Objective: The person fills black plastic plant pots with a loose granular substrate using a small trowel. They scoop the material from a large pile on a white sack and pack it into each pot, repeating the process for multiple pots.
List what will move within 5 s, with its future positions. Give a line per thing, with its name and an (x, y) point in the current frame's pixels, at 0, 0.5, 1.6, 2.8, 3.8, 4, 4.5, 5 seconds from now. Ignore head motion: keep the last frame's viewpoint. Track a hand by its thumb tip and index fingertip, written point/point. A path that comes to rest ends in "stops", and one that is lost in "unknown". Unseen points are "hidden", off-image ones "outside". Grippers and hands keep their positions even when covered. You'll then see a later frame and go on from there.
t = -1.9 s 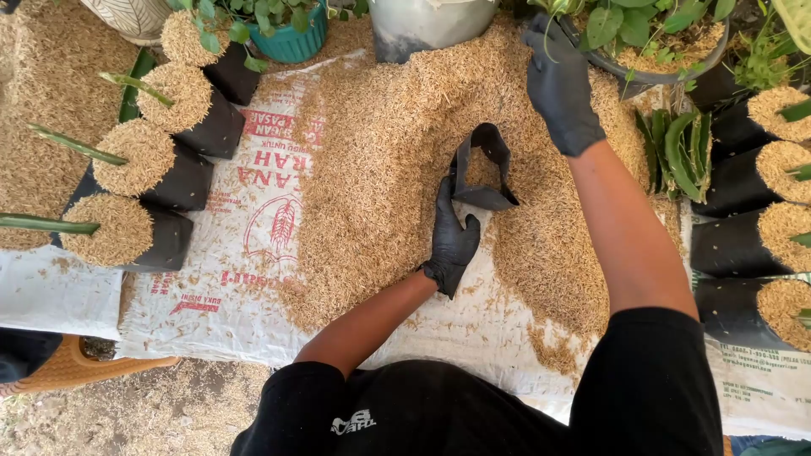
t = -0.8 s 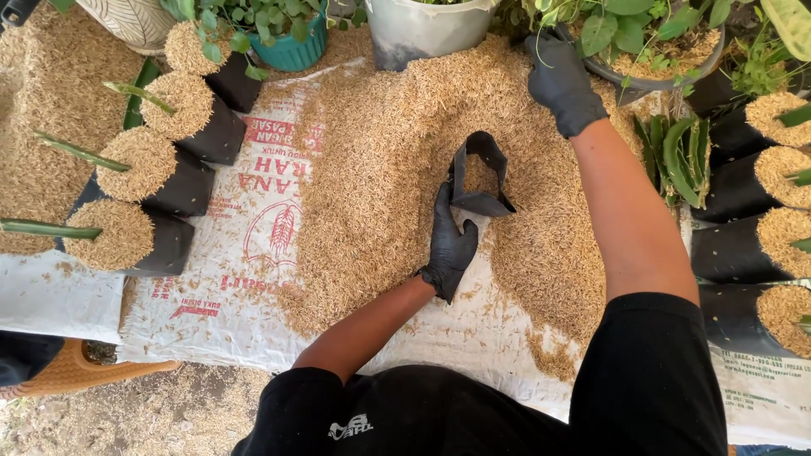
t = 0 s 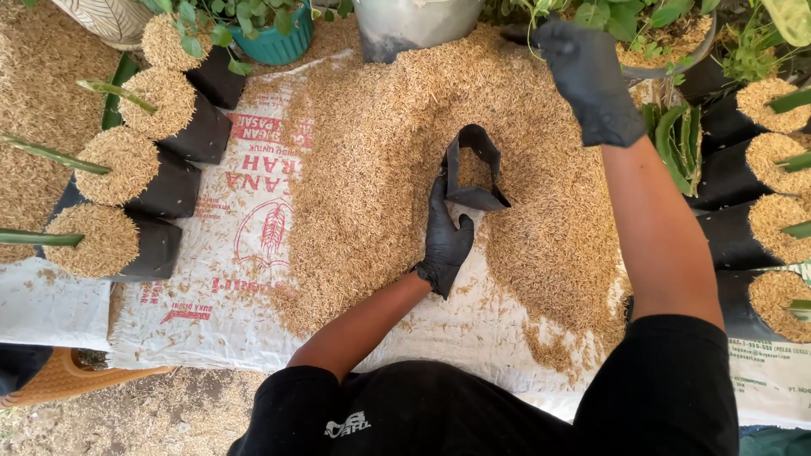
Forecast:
small black trowel: (522, 35) (505, 63) (541, 119) (528, 111) (564, 166) (545, 177) (529, 173) (522, 179)
black plastic polybag pot: (474, 170) (474, 169) (475, 171) (491, 171) (484, 177) (478, 179) (481, 177) (485, 175)
left hand: (464, 214)/(438, 177) (461, 214)/(439, 178) (463, 211)/(437, 173) (484, 192)/(495, 169) (456, 193)/(451, 190) (454, 194)/(445, 193) (476, 182)/(461, 175) (460, 183)/(468, 137)
right hand: (558, 41)/(532, 44) (526, 111)/(501, 82) (579, 106)/(577, 111) (566, 109)/(559, 107) (622, 170)/(611, 163) (606, 170)/(593, 165) (566, 173)/(569, 167) (531, 176)/(539, 170)

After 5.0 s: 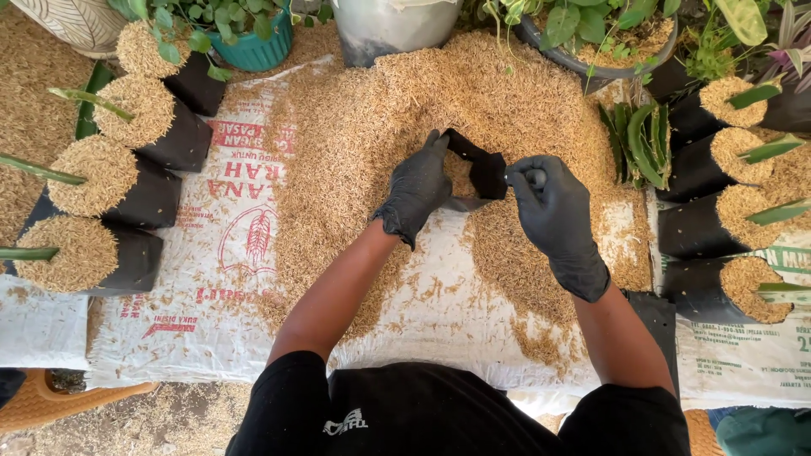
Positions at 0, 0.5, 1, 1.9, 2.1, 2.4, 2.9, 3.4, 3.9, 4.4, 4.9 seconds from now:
small black trowel: (503, 175) (489, 170) (600, 186) (570, 146) (558, 144) (560, 150) (548, 173) (519, 174) (599, 174) (580, 134) (480, 148)
left hand: (443, 182)/(449, 137) (442, 188)/(453, 134) (419, 189)/(413, 150) (467, 200)/(411, 171) (468, 205)/(417, 168) (471, 211)/(421, 168) (476, 213)/(423, 165) (474, 210)/(423, 163) (465, 213)/(421, 168) (466, 176)/(451, 141) (441, 177)/(462, 146)
right hand: (512, 171)/(519, 166) (506, 181)/(508, 171) (689, 161)/(669, 177) (619, 148)/(611, 150) (613, 147)/(606, 146) (618, 156)/(608, 157) (618, 186)/(603, 186) (550, 197)/(559, 198) (567, 223)/(585, 178) (582, 137)/(586, 132) (472, 147)/(468, 133)

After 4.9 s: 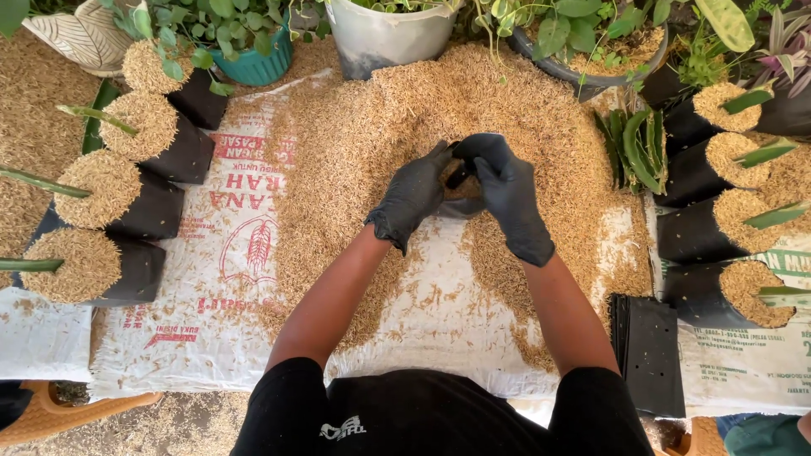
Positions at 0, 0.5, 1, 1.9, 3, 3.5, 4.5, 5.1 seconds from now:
small black trowel: (473, 155) (458, 150) (469, 137) (491, 179) (464, 160) (458, 160) (483, 148) (490, 173)
left hand: (438, 184)/(457, 153) (436, 181)/(450, 148) (434, 176)/(449, 157) (461, 217)/(454, 213) (434, 193)/(434, 188) (436, 184)/(452, 160) (463, 219)/(420, 163) (467, 216)/(418, 169)
right hand: (465, 154)/(461, 140) (450, 150)/(446, 141) (467, 135)/(459, 128) (490, 178)/(485, 168) (463, 159)/(456, 151) (454, 159)/(443, 152) (477, 150)/(466, 144) (487, 171)/(477, 163)

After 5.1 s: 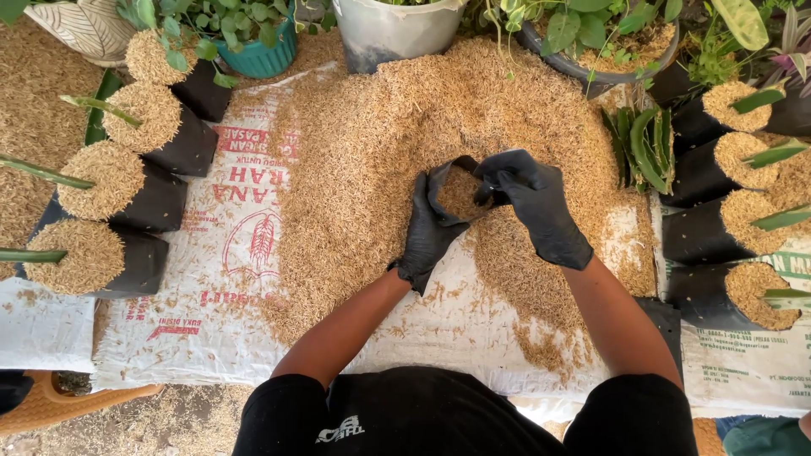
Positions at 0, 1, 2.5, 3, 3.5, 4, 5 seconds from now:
small black trowel: (497, 171) (488, 178) (465, 148) (503, 144) (494, 163) (485, 188) (519, 172)
left hand: (472, 214)/(423, 165) (470, 204)/(422, 159) (427, 170)/(443, 164) (445, 181)/(439, 164) (431, 172)/(450, 163) (476, 222)/(419, 166) (487, 176)/(486, 142)
right hand: (493, 169)/(483, 161) (486, 179)/(480, 171) (466, 149)/(457, 143) (501, 141)/(489, 133) (496, 161)/(487, 155) (474, 186)/(468, 181) (523, 173)/(520, 165)

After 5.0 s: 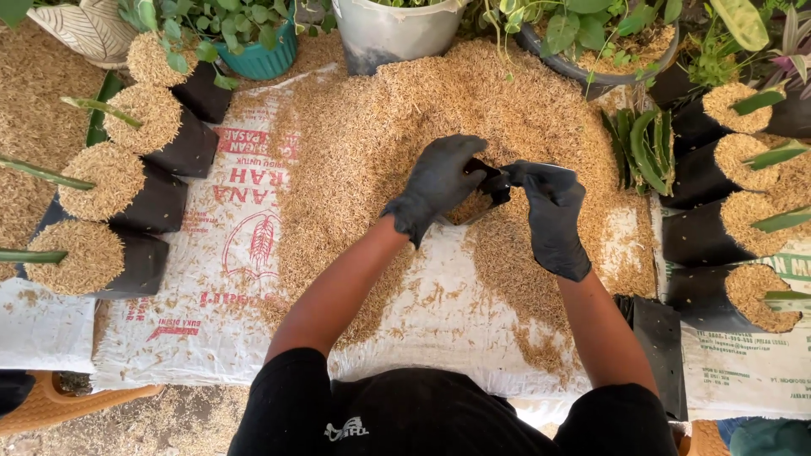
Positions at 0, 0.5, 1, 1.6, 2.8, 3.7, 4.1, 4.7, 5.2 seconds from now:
small black trowel: (520, 172) (501, 166) (487, 156) (467, 163) (488, 177) (482, 179) (493, 162) (477, 161) (499, 159)
black plastic polybag pot: (473, 195) (467, 194) (464, 194) (461, 195) (458, 188) (458, 194) stops
left hand: (488, 176)/(488, 142) (484, 156)/(485, 152) (465, 166)/(457, 161) (452, 178)/(435, 183) (466, 211)/(458, 211) (479, 241)/(412, 188) (471, 234)/(413, 189) (466, 230)/(410, 186) (463, 231)/(411, 188)
right hand: (524, 174)/(521, 165) (503, 167)/(497, 161) (492, 154)/(487, 148) (461, 162)/(457, 157) (491, 182)/(487, 177) (472, 176)/(468, 167) (495, 161)/(493, 152) (481, 164)/(478, 152) (497, 154)/(493, 148)

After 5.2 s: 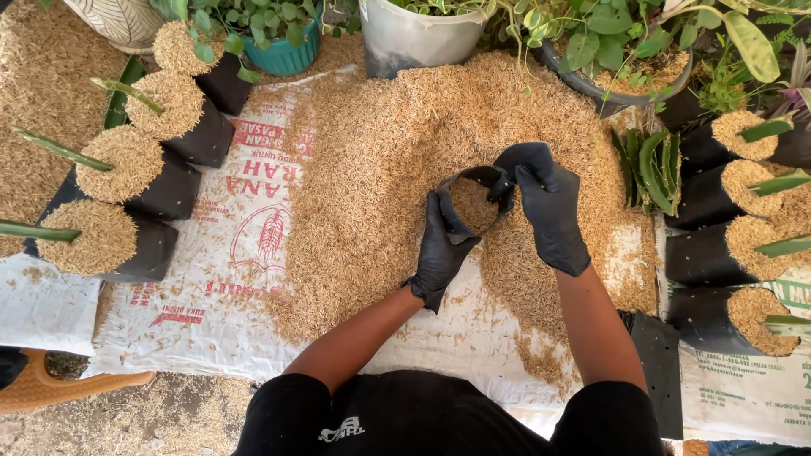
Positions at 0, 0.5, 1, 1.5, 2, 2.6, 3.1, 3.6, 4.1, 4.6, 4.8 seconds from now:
small black trowel: (516, 166) (522, 187) (521, 182) (502, 169) (507, 154) (522, 173) (494, 192) (489, 181) (524, 185) (477, 324) (473, 326)
left hand: (472, 236)/(424, 191) (475, 235)/(424, 190) (478, 234)/(428, 188) (477, 234)/(428, 189) (474, 232)/(426, 185) (473, 234)/(425, 188) (485, 225)/(432, 177) (469, 232)/(421, 192) (476, 234)/(421, 187) (459, 216)/(445, 179) (473, 210)/(476, 191)
right hand: (514, 162)/(511, 156) (524, 184)/(519, 178) (518, 178)/(512, 171) (496, 167)/(492, 164) (499, 151)/(498, 146) (519, 175)/(516, 167) (477, 194)/(474, 188) (490, 181)/(485, 174) (522, 178)/(517, 169) (470, 308)/(478, 294) (472, 328)/(483, 298)

